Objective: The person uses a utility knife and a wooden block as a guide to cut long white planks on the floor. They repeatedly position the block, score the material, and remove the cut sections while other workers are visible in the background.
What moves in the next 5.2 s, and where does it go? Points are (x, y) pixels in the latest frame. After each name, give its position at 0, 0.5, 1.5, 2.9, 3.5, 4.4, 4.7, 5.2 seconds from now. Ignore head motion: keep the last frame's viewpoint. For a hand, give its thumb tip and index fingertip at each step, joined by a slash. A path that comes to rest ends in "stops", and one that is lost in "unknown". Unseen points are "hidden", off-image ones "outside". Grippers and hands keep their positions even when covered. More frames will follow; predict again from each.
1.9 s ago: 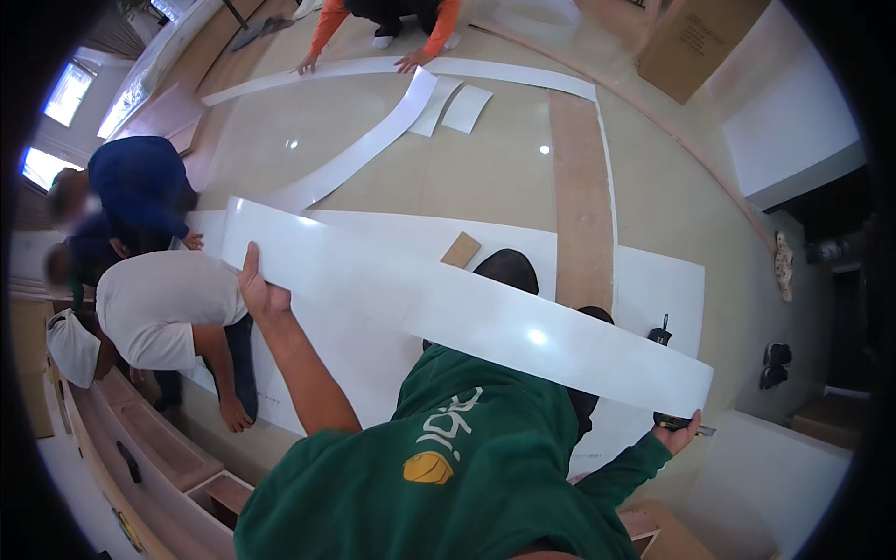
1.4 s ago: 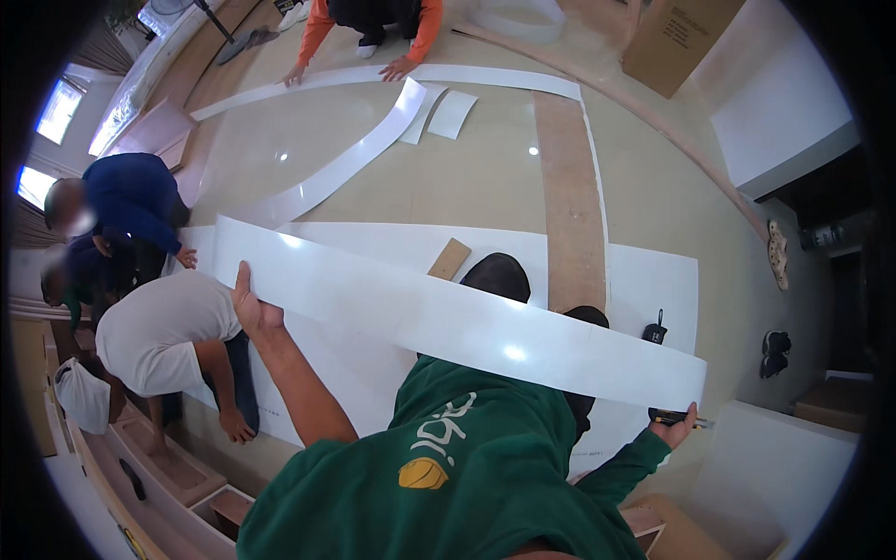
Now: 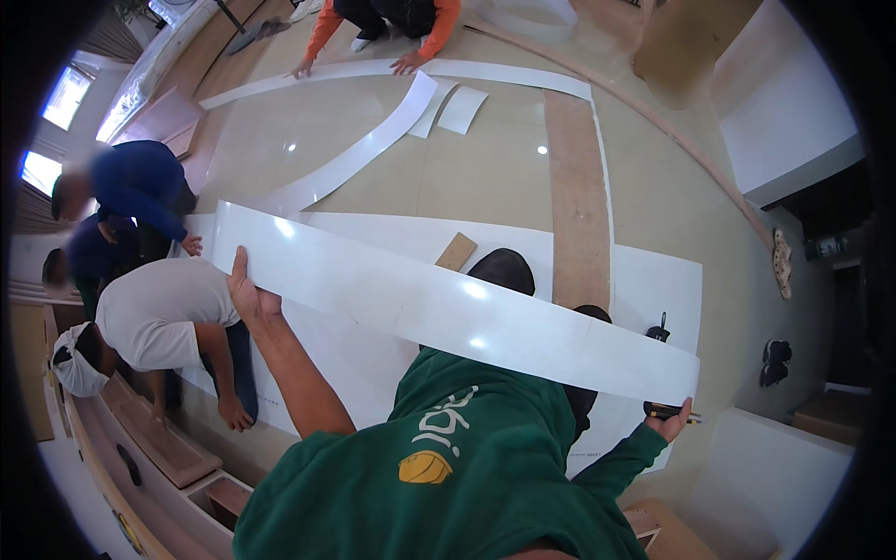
long white laminate strip: (319, 270) (319, 270) (309, 265) (348, 154) (386, 205) (287, 78) (261, 64) (384, 181)
yellow and black utility knife: (668, 412) (662, 414) (661, 410) (693, 421) (681, 390) (657, 338) (645, 305) (660, 267)
left hand: (240, 250)/(247, 234) (229, 248)/(246, 227) (235, 247)/(247, 230) (358, 170)/(351, 155) (415, 225)/(411, 219) (238, 61)/(237, 59) (182, 46)/(178, 43) (319, 183)/(317, 186)
right hand: (690, 398)/(685, 388) (683, 399)/(677, 391) (682, 395)/(675, 387) (715, 409)/(697, 408) (707, 473)/(724, 480) (673, 316)/(669, 323) (653, 280)/(652, 290) (667, 250)/(667, 256)

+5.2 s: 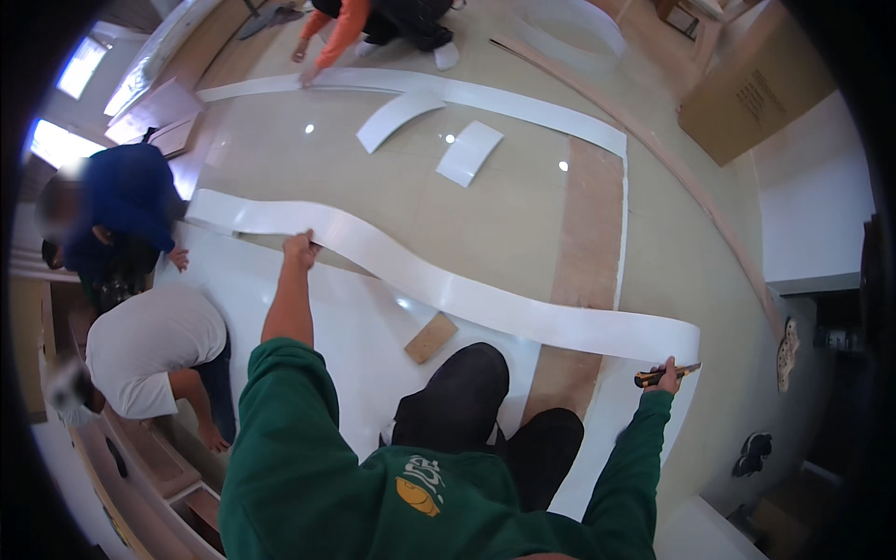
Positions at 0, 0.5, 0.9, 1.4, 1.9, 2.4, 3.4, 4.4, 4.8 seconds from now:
long white laminate strip: (371, 248) (469, 256) (466, 231) (474, 231) (480, 202) (515, 223) (533, 219) (543, 217) (551, 211)
yellow and black utility knife: (661, 374) (635, 344) (635, 316) (670, 320) (674, 330) (671, 312) (687, 300) (688, 287) (686, 298)
small wooden block: (430, 337) (430, 337) (430, 337) (430, 337) (430, 337) (430, 337) (605, 232) stops
left hand: (310, 227)/(309, 227) (414, 251)/(403, 238) (499, 356)/(494, 338) (509, 372)/(498, 360) (510, 367)/(496, 360) (499, 354)/(499, 340) (613, 247)/(592, 210) (600, 253)/(601, 224) (599, 259)/(600, 227)
right hand: (673, 357)/(671, 362) (641, 326)/(638, 329) (637, 298)/(637, 305) (675, 299)/(672, 307) (682, 313)/(678, 317) (671, 294)/(670, 304) (681, 285)/(684, 293) (682, 274)/(682, 281) (679, 287)/(679, 295)

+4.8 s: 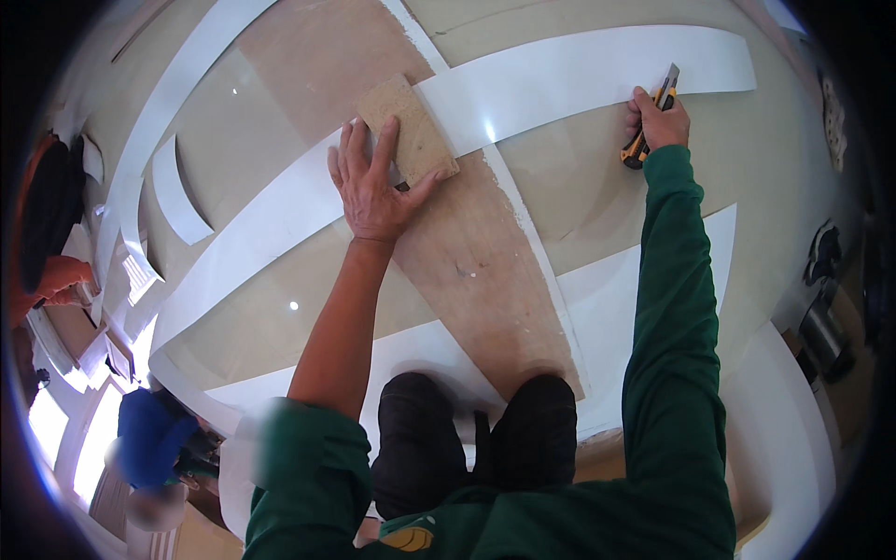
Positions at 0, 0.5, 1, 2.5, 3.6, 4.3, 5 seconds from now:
yellow and black utility knife: (658, 106) (498, 183) (476, 182) (483, 189) (487, 190) (486, 190) (479, 183)
left hand: (437, 171)/(393, 120) (414, 168)/(388, 124) (417, 168)/(388, 126) (424, 177)/(389, 131) stops
right hand: (634, 91)/(640, 102) (465, 168)/(477, 166) (444, 177)/(455, 175) (451, 179)/(461, 181) (454, 179)/(461, 183) (455, 179)/(462, 182) (447, 174)/(459, 182)

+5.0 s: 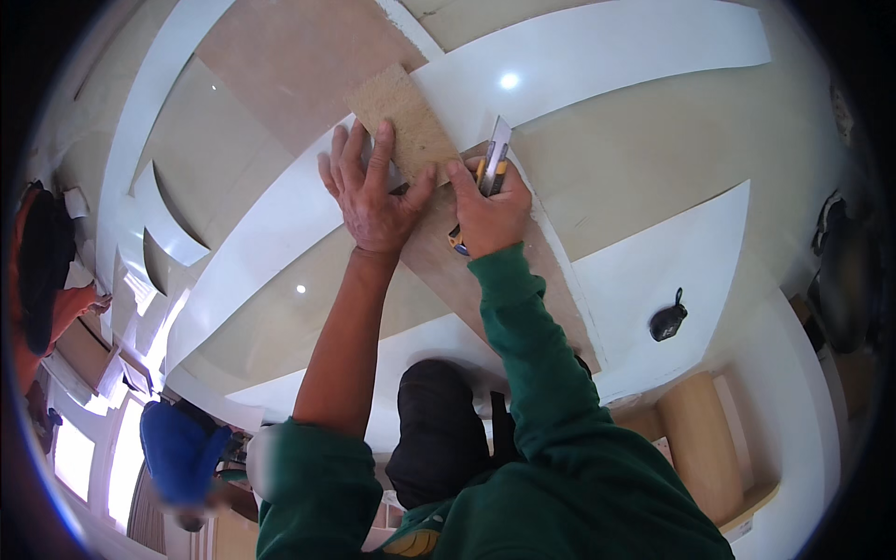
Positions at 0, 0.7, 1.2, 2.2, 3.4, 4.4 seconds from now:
yellow and black utility knife: (489, 174) (485, 168) (499, 150) (504, 161) stops
left hand: (427, 170)/(387, 126) (385, 91)/(356, 88) (388, 90)/(358, 86) (388, 91)/(363, 84) stops
right hand: (453, 166)/(466, 173) (451, 166)/(470, 170) (476, 152)/(492, 153) (469, 165)/(481, 159) (472, 169)/(485, 162) (471, 170)/(487, 163)

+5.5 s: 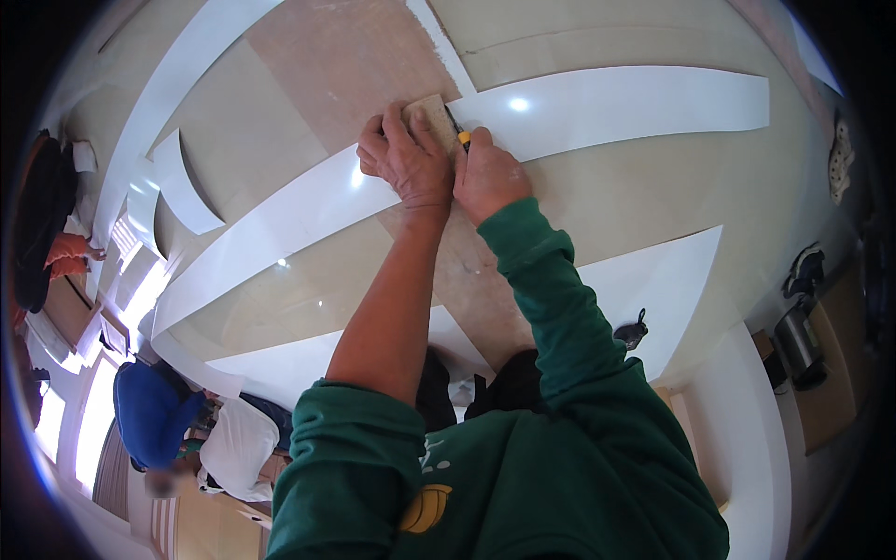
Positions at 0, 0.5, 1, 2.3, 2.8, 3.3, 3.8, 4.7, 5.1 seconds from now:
yellow and black utility knife: (462, 137) (474, 173) (487, 219) (484, 200) (472, 138) (461, 135) (490, 210) (462, 147) (500, 220)
small wooden block: (431, 126) (439, 135) (437, 141) (442, 141) (436, 128) (432, 127) (441, 140) (432, 128) (439, 137)
right hand: (459, 150)/(476, 151) (473, 188)/(485, 185) (486, 223)/(500, 223) (482, 210)/(494, 209) (464, 154)/(481, 153) (459, 148)/(474, 150) (487, 220)/(501, 218) (461, 157)/(478, 158) (501, 225)/(510, 217)

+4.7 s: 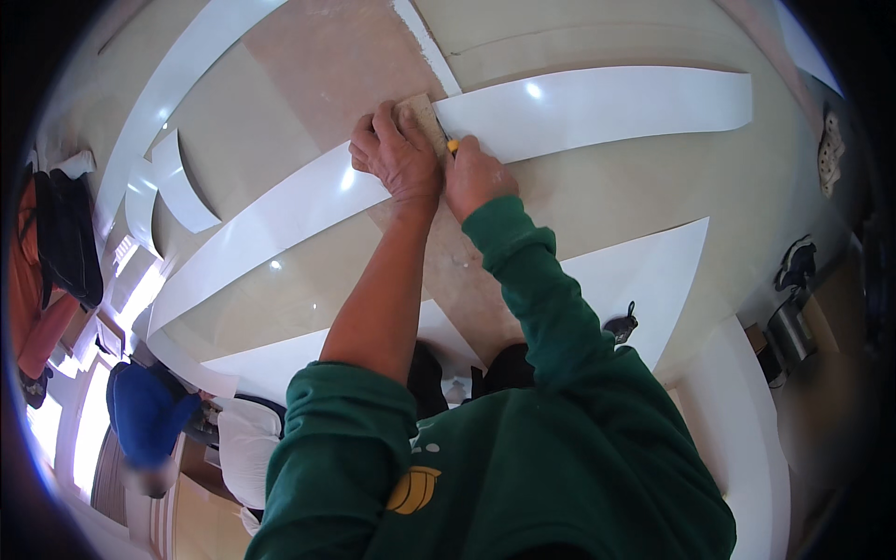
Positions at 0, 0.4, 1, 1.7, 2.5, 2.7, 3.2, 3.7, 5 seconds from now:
long white laminate strip: (291, 210) (291, 210) (291, 210) (291, 210) (229, 245) (257, 235) (393, 257) (359, 268) (323, 249)
yellow and black utility knife: (451, 144) (488, 215) (617, 170) (522, 192) (554, 282) (558, 361) (531, 373) (536, 373) (516, 297)
small wooden block: (421, 126) (428, 135) (436, 136) (435, 141) (541, 239) (556, 325) (530, 339) (533, 338) (495, 257)
short white laminate piece: hidden (598, 108) (620, 73) (172, 89) stops
left hand: (410, 114)/(391, 103) (409, 113)/(393, 103) (422, 123)/(405, 111) (420, 112)/(398, 112) (279, 235)/(249, 189) (280, 219)/(271, 181) (582, 217)/(596, 164) (371, 283)/(341, 234) (431, 229)/(411, 182)
right hand: (450, 154)/(466, 155) (489, 220)/(498, 212) (637, 119)/(633, 120) (472, 203)/(507, 164) (520, 281)/(540, 263) (543, 359)/(544, 350) (524, 370)/(522, 363) (526, 369)/(526, 364) (481, 303)/(513, 286)

